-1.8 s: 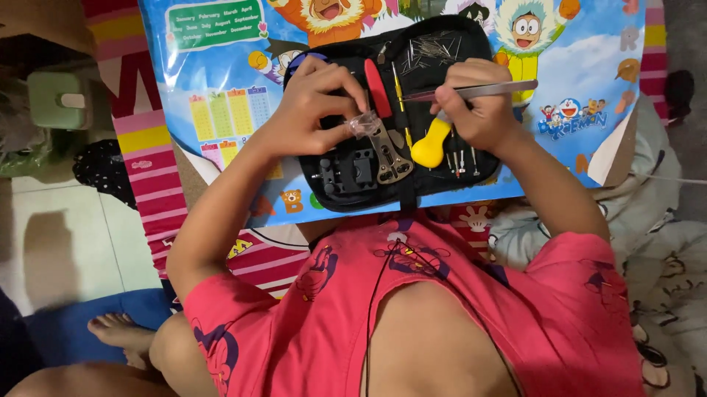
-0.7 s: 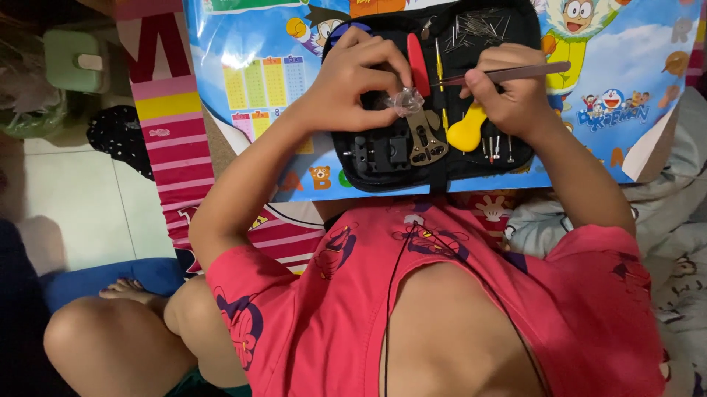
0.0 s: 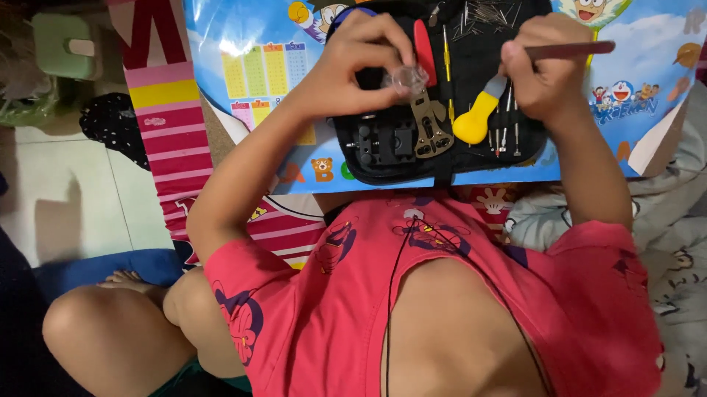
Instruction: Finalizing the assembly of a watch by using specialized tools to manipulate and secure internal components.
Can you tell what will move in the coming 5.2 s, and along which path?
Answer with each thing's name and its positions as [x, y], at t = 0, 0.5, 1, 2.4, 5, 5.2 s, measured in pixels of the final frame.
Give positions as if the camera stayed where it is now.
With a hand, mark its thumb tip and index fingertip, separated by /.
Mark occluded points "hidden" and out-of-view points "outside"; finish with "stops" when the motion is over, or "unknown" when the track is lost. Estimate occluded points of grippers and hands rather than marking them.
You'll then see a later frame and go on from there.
metal tweezers: [548, 52] [524, 42] [527, 41] [520, 41] hidden [555, 36]
right hand: [507, 46]/[513, 76] [486, 39]/[498, 56] [492, 44]/[493, 52] [492, 40]/[486, 46] outside [501, 32]/[495, 62]

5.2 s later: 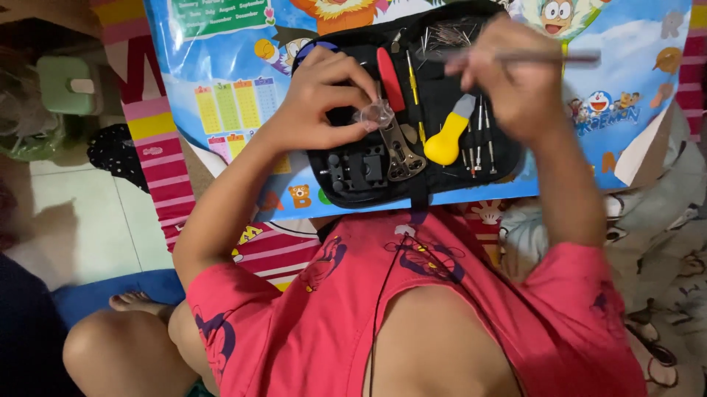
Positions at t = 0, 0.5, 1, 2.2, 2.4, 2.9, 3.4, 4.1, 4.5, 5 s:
metal tweezers: [524, 56] [461, 125] [444, 136] [439, 145] [438, 145] [439, 149] [443, 154] [437, 164] [449, 174] [448, 180]
left hand: [373, 125]/[365, 122] [377, 123]/[372, 114] [378, 115]/[375, 113] [374, 113]/[368, 111] [372, 114]/[368, 112] [374, 112]/[372, 109] [370, 107]/[368, 102] [377, 104]/[367, 102] [375, 103]/[367, 98] [363, 114]/[360, 108]
right hand: [468, 55]/[467, 82] [421, 122]/[419, 127] [411, 124]/[416, 124] [409, 131]/[420, 134] [410, 130]/[419, 132] [410, 131]/[420, 131] [423, 129]/[433, 126] [418, 144]/[436, 129] [432, 132]/[443, 131] [428, 159]/[428, 140]

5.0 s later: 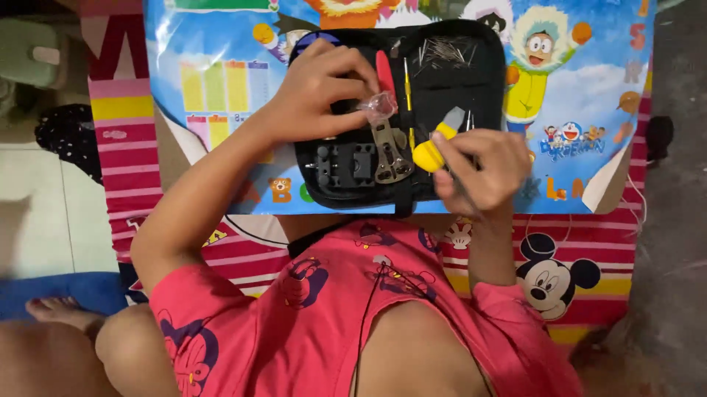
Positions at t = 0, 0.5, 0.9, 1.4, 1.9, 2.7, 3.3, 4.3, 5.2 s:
metal tweezers: [455, 180] [514, 99] [503, 80] [469, 31] [489, 31] [477, 27] [485, 26] [475, 19] [468, 11]
small clear plastic bag: [379, 107] [382, 107] [401, 86] [390, 56] [389, 69] [390, 63] [394, 58] [393, 56] [388, 49]
left hand: [370, 112]/[366, 107] [375, 114]/[370, 109] [390, 87]/[387, 83] [387, 65]/[377, 62] [382, 73]/[377, 68] [390, 67]/[372, 67] [391, 61]/[375, 62] [384, 63]/[382, 55] [383, 53]/[371, 53]
right hand: [436, 158]/[434, 140] [500, 92]/[500, 68] [475, 89]/[473, 70] [459, 59]/[454, 46] [462, 58]/[458, 50] [452, 51]/[457, 57] [462, 48]/[458, 50] [458, 41]/[461, 42] [443, 28]/[441, 23]

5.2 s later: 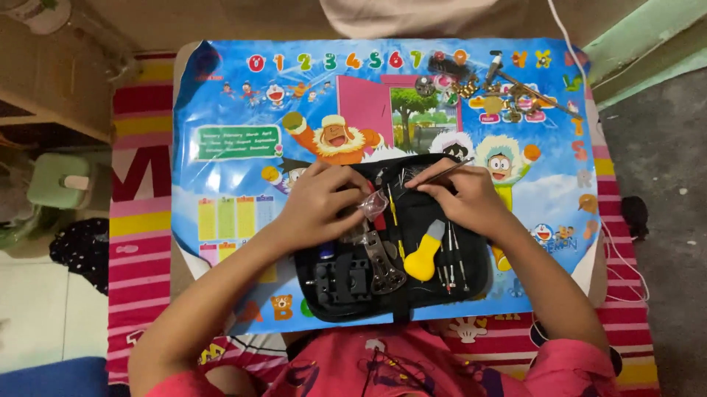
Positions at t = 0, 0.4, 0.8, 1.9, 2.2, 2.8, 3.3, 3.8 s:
metal tweezers: [437, 176] [463, 184] [436, 199] [441, 171] [438, 168] [438, 172] [451, 171] [449, 207]
right hand: [418, 187]/[416, 184] [433, 184]/[439, 185] [408, 202]/[415, 201] [420, 177]/[414, 173] [419, 176]/[414, 170] [416, 176]/[416, 177] [427, 169]/[430, 172] [423, 208]/[425, 210]

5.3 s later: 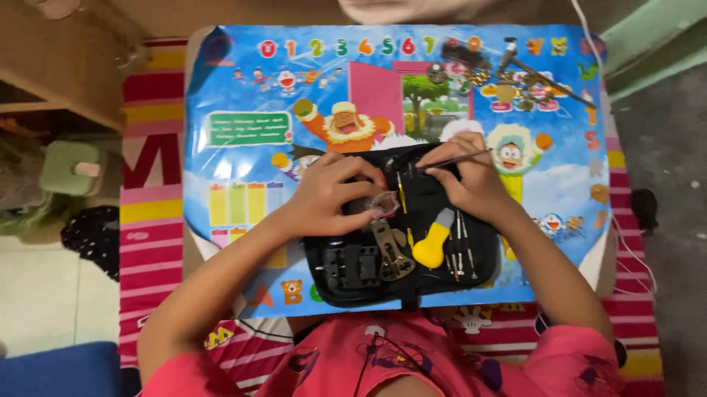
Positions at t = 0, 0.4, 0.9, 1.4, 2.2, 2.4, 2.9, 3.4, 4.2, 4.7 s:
metal tweezers: [455, 160] [452, 162] [474, 152] [461, 170] [447, 179] [447, 177] [451, 176] [451, 176] [515, 129] [551, 227]
small clear plastic bag: [383, 204] [383, 201] [384, 199] [389, 196] [395, 192] stops
left hand: [384, 212]/[378, 198] [383, 209]/[378, 196] [383, 206]/[376, 194] [387, 203]/[382, 191] [389, 193]/[382, 191] [388, 193]/[380, 192] [388, 194]/[378, 192] [388, 194]/[378, 192] [390, 195]/[382, 189] [386, 200]/[386, 188]
right hand: [423, 169]/[428, 166] [420, 167]/[427, 168] [448, 160]/[451, 161] [433, 178]/[435, 180] [417, 184]/[420, 185] [416, 185]/[420, 184] [420, 185]/[423, 185] [421, 185]/[422, 185] [471, 138]/[457, 132] [502, 236]/[497, 223]

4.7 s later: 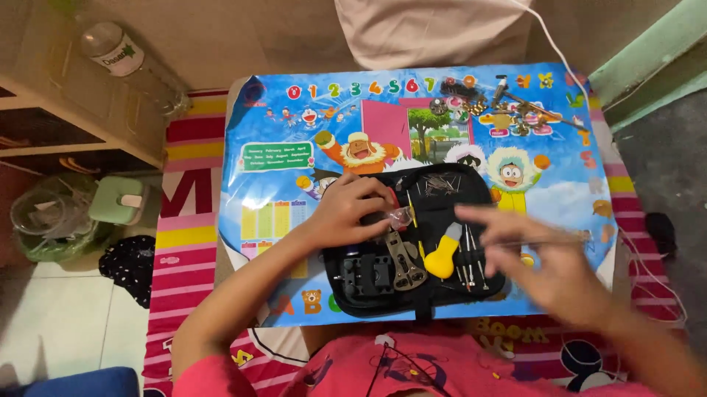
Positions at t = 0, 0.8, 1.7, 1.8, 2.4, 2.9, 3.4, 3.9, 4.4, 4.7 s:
metal tweezers: [537, 240] [478, 236] [420, 229] stops
left hand: [388, 222]/[388, 211] [387, 223]/[385, 215] [392, 227]/[384, 220] stops
right hand: [494, 251]/[488, 239] [531, 216]/[522, 197] [569, 220]/[551, 195] [565, 219]/[554, 199] [413, 206]/[407, 198] [400, 209]/[395, 203] stops

